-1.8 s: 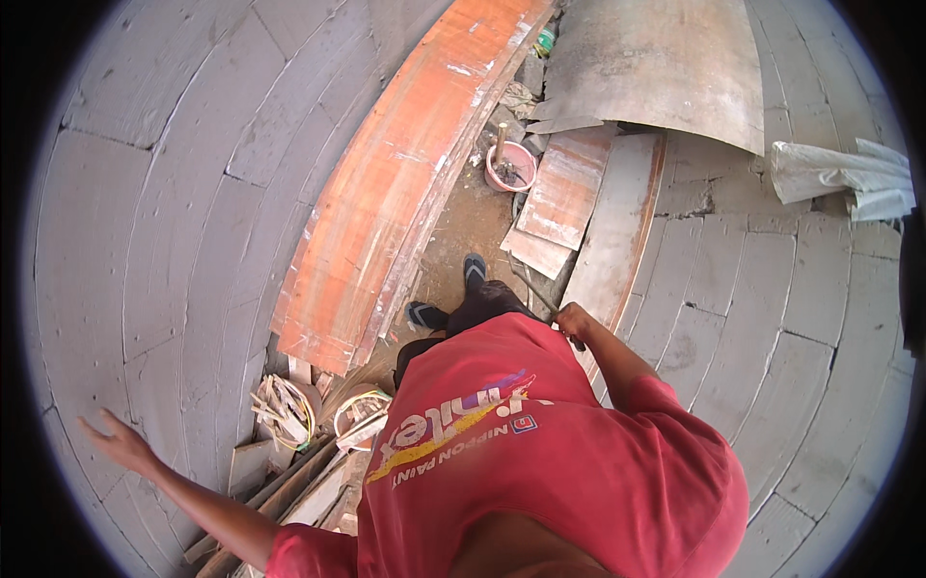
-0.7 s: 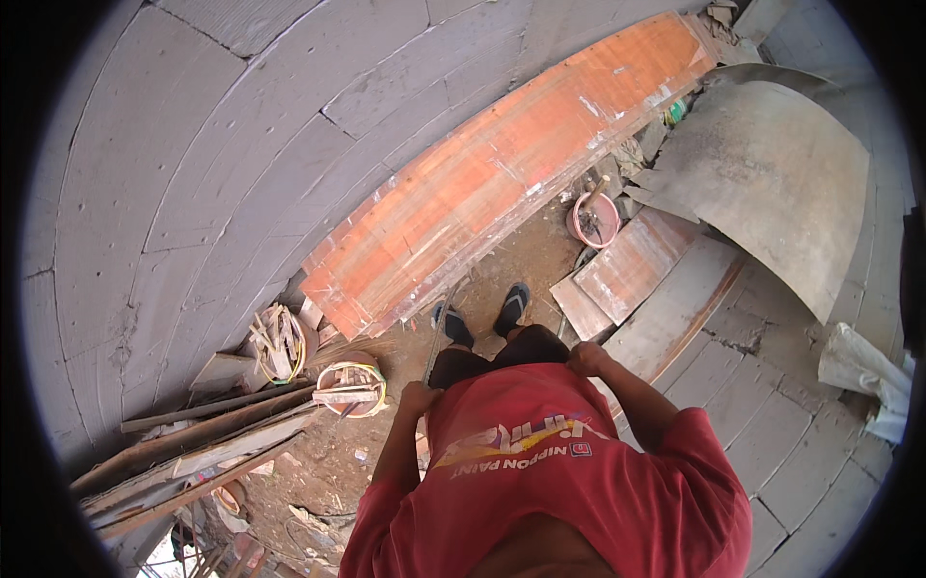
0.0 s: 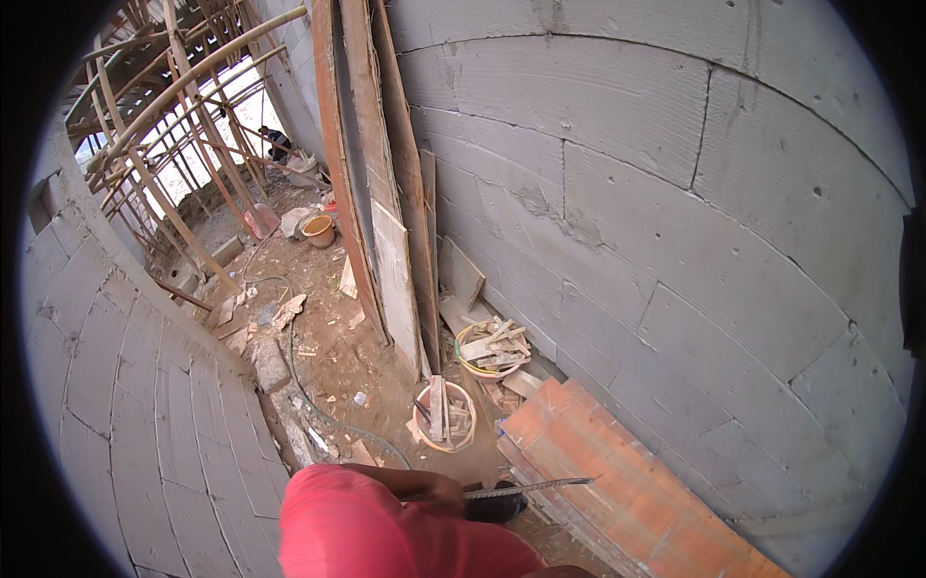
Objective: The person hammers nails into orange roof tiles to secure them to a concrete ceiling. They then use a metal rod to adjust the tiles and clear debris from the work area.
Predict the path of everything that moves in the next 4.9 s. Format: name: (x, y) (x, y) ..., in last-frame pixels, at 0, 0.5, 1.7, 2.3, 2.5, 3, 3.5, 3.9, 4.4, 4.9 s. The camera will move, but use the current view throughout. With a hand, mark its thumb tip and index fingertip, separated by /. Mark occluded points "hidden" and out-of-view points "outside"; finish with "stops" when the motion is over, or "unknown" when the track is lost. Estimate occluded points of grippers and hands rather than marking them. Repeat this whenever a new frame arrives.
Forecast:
hooked rebar crowbar: (477, 494) (467, 487) (543, 437) (558, 437) (562, 432) (565, 429) stops
long nail: hidden hidden (599, 477) (599, 477) (599, 477) (599, 477) (599, 477) (600, 476) (616, 459) hidden
left hand: (437, 515)/(447, 511) (439, 505)/(439, 503) (543, 443)/(533, 444) (552, 444)/(552, 439) (556, 437)/(558, 430) (559, 436)/(563, 425) stops
right hand: (563, 550)/(560, 553) outside (546, 550)/(545, 551) (525, 546)/(525, 550) (532, 533)/(531, 543) (534, 535)/(532, 542) (523, 539)/(524, 538) (600, 477)/(602, 482) (612, 463)/(614, 466) (617, 468)/(619, 471)

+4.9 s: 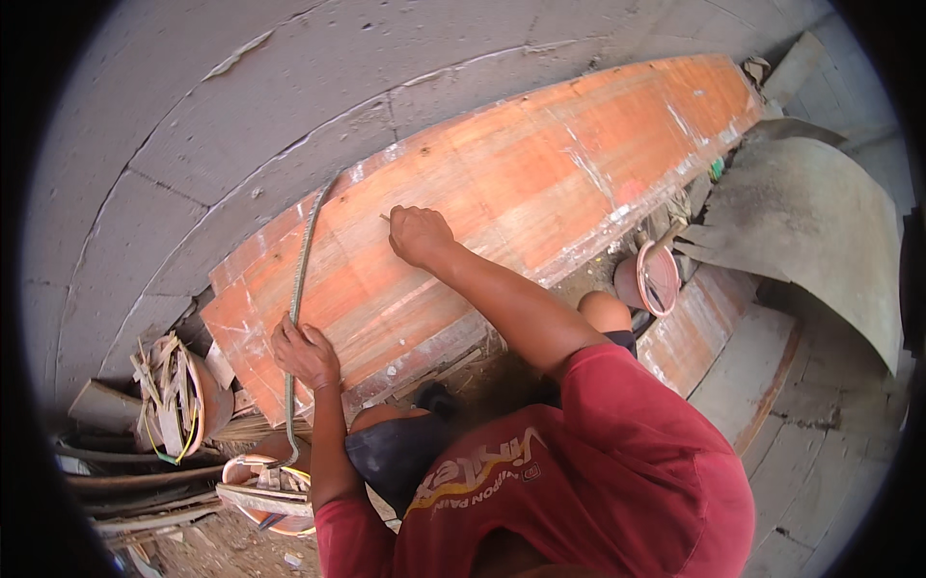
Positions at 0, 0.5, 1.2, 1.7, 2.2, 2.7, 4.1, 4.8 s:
hooked rebar crowbar: (295, 306) (286, 312) (285, 331) (283, 342) (260, 356) (224, 390) (202, 447) (315, 461)
long orange plywood sheet: (499, 195) (499, 195) (497, 183) (447, 215) (492, 193) (500, 188) (421, 220) (379, 219)
left hand: (304, 326)/(284, 314) (294, 327)/(277, 320) (287, 341)/(281, 335) (291, 342)/(277, 343) (283, 356)/(282, 362) (236, 367)/(233, 362) (207, 443)/(198, 440) (344, 440)/(328, 422)
right hand: (391, 228)/(401, 225) (664, 263)/(674, 258) (596, 212)/(587, 218) (608, 204)/(606, 215) (599, 208)/(596, 217) (601, 211)/(585, 202) (473, 307)/(482, 309) (392, 343)/(379, 319)

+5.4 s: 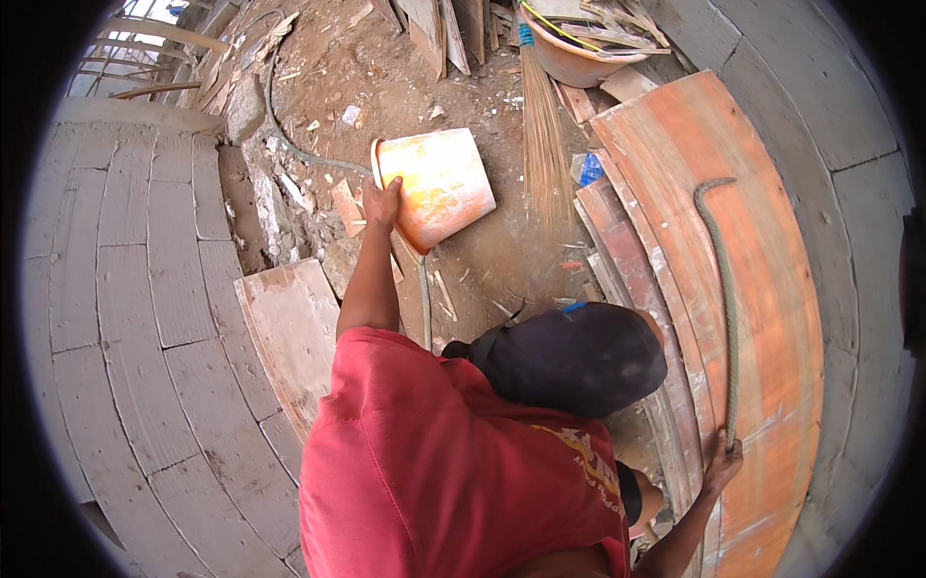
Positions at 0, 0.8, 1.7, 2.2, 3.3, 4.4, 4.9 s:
hooked rebar crowbar: (732, 376) (728, 371) (725, 363) (734, 371) (747, 334) stops
pale orange bucket with wood scraps: (433, 188) (492, 128) (499, 140) stops
bunch of thin wood sticks: (385, 213) (385, 213) (385, 213) (385, 213) (383, 196) (376, 218) (383, 236)
left hand: (400, 177)/(383, 177) (517, 175)/(519, 169) (434, 333)/(431, 314) (444, 278)/(442, 267) (393, 199)/(394, 190) (393, 224)/(382, 227) (397, 245)/(389, 253)
right hand: (727, 430)/(725, 446) (722, 430)/(722, 434) (724, 420)/(728, 420) (729, 424)/(729, 425) (704, 363)/(747, 336) (693, 370)/(742, 333) (693, 373)/(743, 337)

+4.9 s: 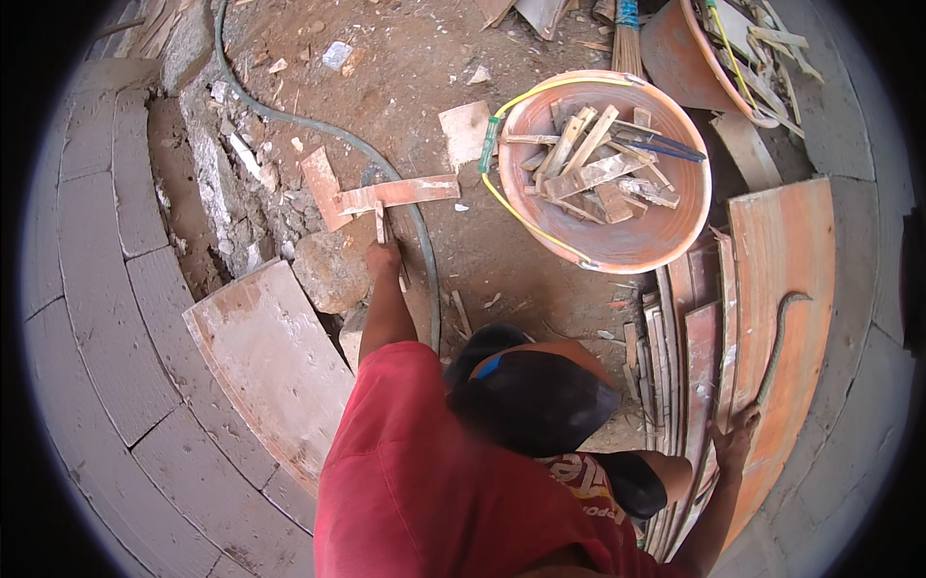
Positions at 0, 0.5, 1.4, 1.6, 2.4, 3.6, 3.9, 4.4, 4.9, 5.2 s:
hooked rebar crowbar: (760, 402) (752, 400) (761, 397) (759, 398) (760, 388) (740, 395) (735, 382) (740, 401) (740, 406) (733, 407)
bunch of thin wood sticks: (382, 234) (491, 85) hidden hidden hidden hidden hidden hidden hidden hidden
narrow orange plywood strip: (399, 192) (399, 192) (396, 196) (401, 203) (400, 183) (843, 474) hidden hidden hidden hidden
left hand: (394, 239)/(382, 246) (481, 63)/(487, 71) (418, 192)/(419, 172) (420, 194)/(422, 187) (400, 195)/(398, 181) (868, 397)/(864, 371) outside unknown
right hand: (710, 426)/(755, 403) (703, 421)/(755, 401) (712, 423)/(759, 399) (713, 421)/(759, 398) (710, 418)/(759, 395) (701, 397)/(746, 382) (704, 379)/(743, 369) (710, 394)/(752, 375) (737, 414)/(740, 411) (725, 429)/(724, 427)

